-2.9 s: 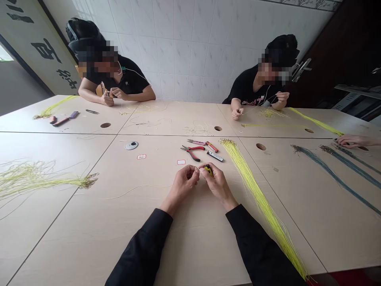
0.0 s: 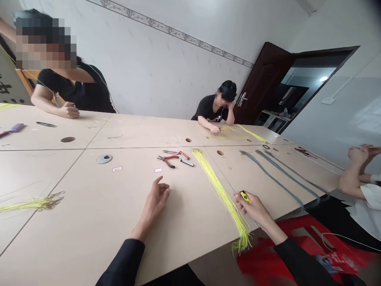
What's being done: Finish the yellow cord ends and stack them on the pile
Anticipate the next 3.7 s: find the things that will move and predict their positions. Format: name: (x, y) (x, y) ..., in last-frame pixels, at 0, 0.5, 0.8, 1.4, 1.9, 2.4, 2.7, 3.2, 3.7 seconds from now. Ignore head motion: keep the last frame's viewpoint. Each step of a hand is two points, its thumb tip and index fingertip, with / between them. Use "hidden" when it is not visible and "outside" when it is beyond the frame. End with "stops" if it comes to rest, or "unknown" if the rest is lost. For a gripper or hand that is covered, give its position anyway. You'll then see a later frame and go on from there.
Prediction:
yellow and black utility knife: (245, 196) (200, 208) (203, 208) (203, 207) (204, 207) (209, 201) (192, 187) stops
thin yellow cord: hidden hidden hidden outside outside (128, 202) (119, 214) (133, 193) (137, 187)
left hand: (167, 188)/(163, 177) (53, 212)/(60, 208) (36, 210)/(46, 204) (61, 195)/(63, 197) (59, 139)/(64, 140) (189, 197)/(190, 198) (183, 189)/(184, 190) (182, 185)/(182, 187) (181, 186)/(180, 184)
right hand: (233, 194)/(234, 197) (193, 209)/(192, 210) (195, 209)/(195, 212) (194, 209)/(194, 210) (195, 207)/(195, 208) (199, 201)/(197, 197) (184, 188)/(184, 190) (183, 184)/(185, 192) (182, 185)/(186, 193)

